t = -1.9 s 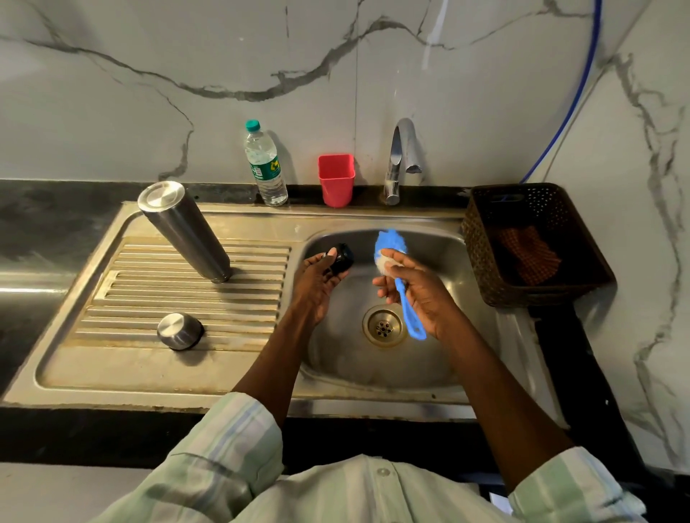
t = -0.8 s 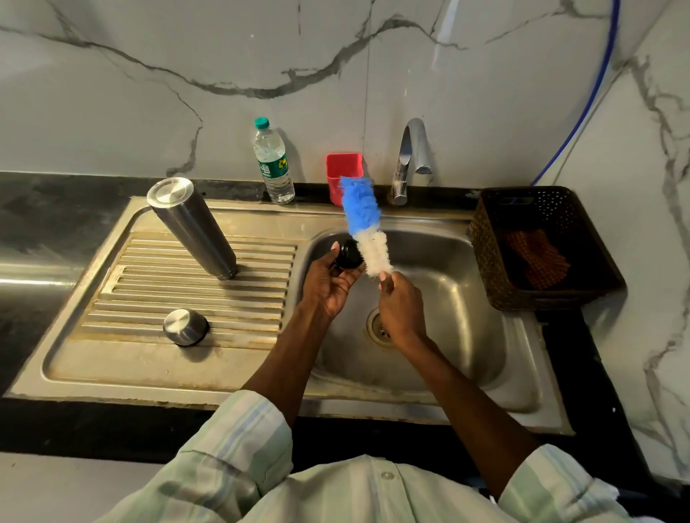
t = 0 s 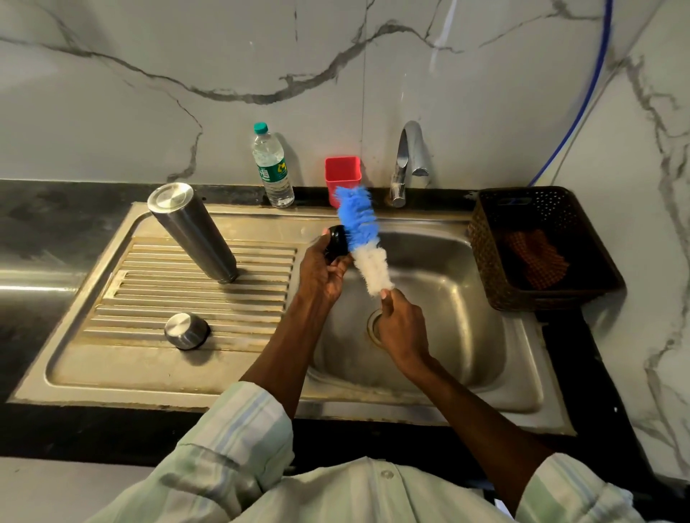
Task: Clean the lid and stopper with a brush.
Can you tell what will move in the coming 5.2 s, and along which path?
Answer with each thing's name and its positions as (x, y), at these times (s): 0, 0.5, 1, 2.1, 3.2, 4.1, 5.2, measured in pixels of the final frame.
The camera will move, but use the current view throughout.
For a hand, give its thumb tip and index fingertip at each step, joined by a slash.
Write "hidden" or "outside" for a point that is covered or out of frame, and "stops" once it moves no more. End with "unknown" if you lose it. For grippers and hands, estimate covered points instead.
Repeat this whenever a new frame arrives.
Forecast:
blue and white bottle brush: (384, 293) (388, 291) (386, 291) (375, 291) (382, 293) (382, 297) (399, 269)
black flask stopper: (337, 243) (346, 241) (346, 247) (336, 252) (338, 236) (341, 242) (358, 245)
left hand: (332, 236)/(339, 234) (340, 234)/(344, 233) (336, 240)/(345, 240) (331, 240)/(341, 239) (330, 232)/(341, 233) (337, 237)/(344, 237) (356, 244)/(358, 238)
right hand: (385, 294)/(385, 301) (391, 292)/(388, 301) (389, 290)/(384, 300) (378, 290)/(373, 303) (385, 290)/(378, 307) (385, 292)/(378, 311) (403, 268)/(395, 275)

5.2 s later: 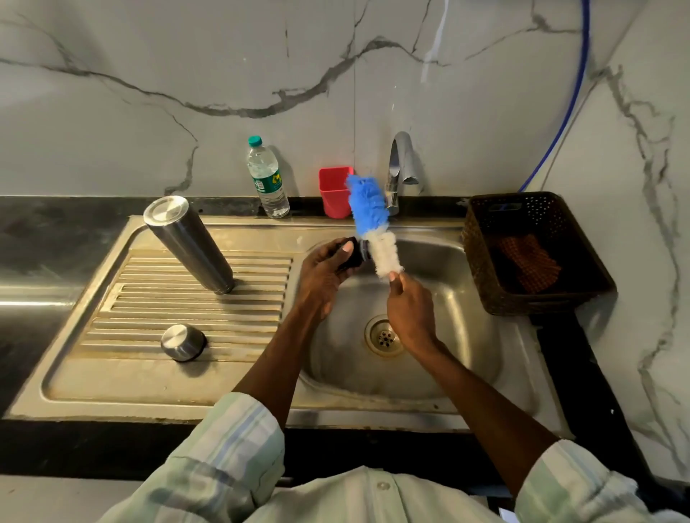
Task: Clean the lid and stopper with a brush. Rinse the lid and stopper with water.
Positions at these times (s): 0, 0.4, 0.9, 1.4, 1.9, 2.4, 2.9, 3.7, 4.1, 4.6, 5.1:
blue and white bottle brush: (392, 276) (373, 282) (376, 291) (374, 297) (373, 293) (350, 303) (321, 305) (347, 246) (376, 165) (350, 97) (336, 119)
black flask stopper: (351, 253) (338, 264) (349, 246) (344, 247) (337, 244) (267, 273) (248, 307) (239, 312) stops
left hand: (349, 252)/(351, 246) (343, 257)/(344, 248) (350, 250)/(338, 244) (355, 256)/(337, 245) (349, 252)/(333, 242) (280, 277)/(251, 262) (250, 321)/(232, 299) (314, 281)/(302, 265) (327, 253)/(327, 247) (334, 213)/(324, 204) (334, 210)/(325, 201)
right hand: (396, 275)/(389, 283) (378, 279)/(374, 290) (377, 286)/(368, 305) (374, 298)/(364, 313) (372, 289)/(364, 305) (355, 308)/(344, 319) (329, 319)/(325, 310) (344, 247)/(338, 249) (370, 161)/(368, 162) (345, 91)/(346, 100) (324, 118)/(335, 128)

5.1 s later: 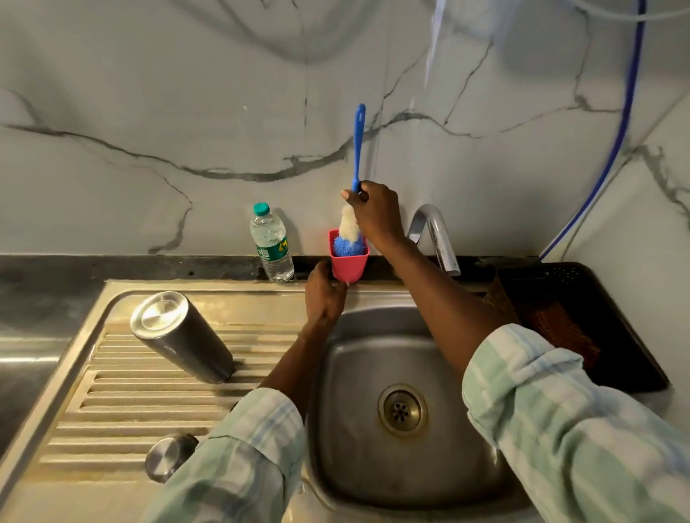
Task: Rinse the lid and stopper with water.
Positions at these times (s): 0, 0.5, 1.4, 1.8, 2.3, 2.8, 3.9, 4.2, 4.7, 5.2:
black flask stopper: (239, 403) (239, 403) (239, 403) (246, 402) (278, 380) (439, 308) (418, 313) (417, 315) (415, 317) (398, 314)
left hand: (348, 281)/(337, 268) (343, 280)/(332, 268) (286, 371)/(285, 359) (213, 463)/(218, 437) (233, 434)/(238, 420) (410, 312)/(405, 306) (411, 308)/(422, 309) (412, 319)/(419, 310) (417, 314)/(426, 312) (407, 305)/(415, 305)
right hand: (344, 190)/(354, 197) (366, 198)/(370, 192) (337, 353)/(333, 357) (247, 437)/(244, 386) (273, 421)/(279, 378) (438, 329)/(452, 302) (421, 329)/(431, 303) (428, 334)/(432, 305) (435, 323)/(434, 309) (421, 318)/(415, 295)

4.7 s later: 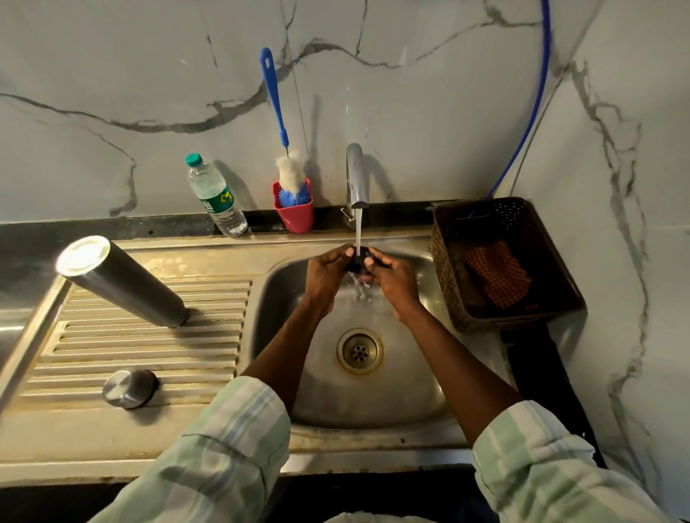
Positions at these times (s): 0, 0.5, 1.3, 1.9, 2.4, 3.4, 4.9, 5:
black flask stopper: (360, 261) (344, 258) (359, 251) (352, 260) (346, 252) (344, 256) (352, 233) (347, 247)
left hand: (349, 254)/(358, 250) (340, 245)/(351, 246) (342, 245)/(354, 245) (343, 242)/(366, 250) (341, 244)/(353, 246) (338, 233)/(356, 245) (347, 240)/(358, 238) (345, 242)/(357, 244)
right hand: (367, 261)/(370, 250) (352, 257)/(347, 235) (365, 249)/(361, 237) (356, 238)/(352, 235) (348, 235)/(351, 220) (345, 235)/(345, 229) (337, 224)/(348, 224) (343, 227)/(346, 221)

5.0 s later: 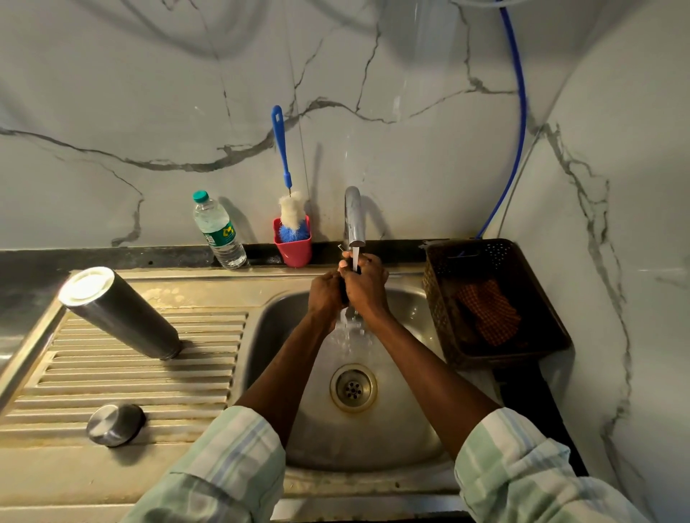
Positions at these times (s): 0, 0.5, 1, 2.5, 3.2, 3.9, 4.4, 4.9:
black flask stopper: (344, 283) (350, 284) (353, 285) (358, 284) (355, 294) (357, 301) (357, 321) (356, 343)
left hand: (342, 277)/(353, 280) (347, 266)/(365, 273) (348, 271)/(367, 277) (341, 286)/(347, 284) (345, 260)/(359, 254) (324, 322)/(334, 315) (317, 349)/(325, 334) (320, 360)/(329, 345)
right hand: (340, 263)/(343, 258) (355, 266)/(357, 258) (361, 262)/(355, 258) (346, 284)/(351, 267) (351, 279)/(345, 285) (343, 311)/(362, 284) (342, 334)/(355, 313) (357, 333)/(359, 334)

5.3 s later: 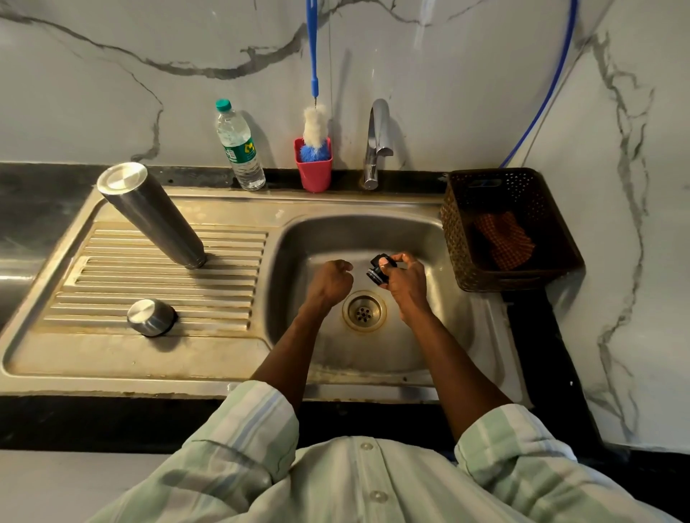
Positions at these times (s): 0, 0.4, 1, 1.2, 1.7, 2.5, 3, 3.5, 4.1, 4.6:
black flask stopper: (381, 269) (379, 265) (374, 284) (368, 259) (370, 244) (366, 285) (311, 281) (195, 284) (192, 290) (192, 290)
steel flask lid: (151, 317) (151, 317) (151, 317) (151, 317) (151, 317) (151, 317) (151, 317) (151, 317) (145, 311) (262, 288)
left hand: (342, 280)/(351, 268) (342, 281)/(351, 270) (334, 284)/(342, 273) (332, 283)/(339, 273) (332, 284)/(338, 273) (321, 295)/(323, 276) (263, 287)/(269, 280) (153, 308)/(121, 277) (165, 317)/(130, 299) (280, 294)/(251, 271)
right hand: (382, 260)/(385, 261) (380, 255)/(380, 255) (367, 278)/(375, 277) (372, 251)/(368, 247) (375, 240)/(371, 233) (358, 285)/(375, 264) (299, 288)/(315, 268) (182, 298)/(196, 267) (194, 308)/(216, 267) (302, 271)/(297, 266)

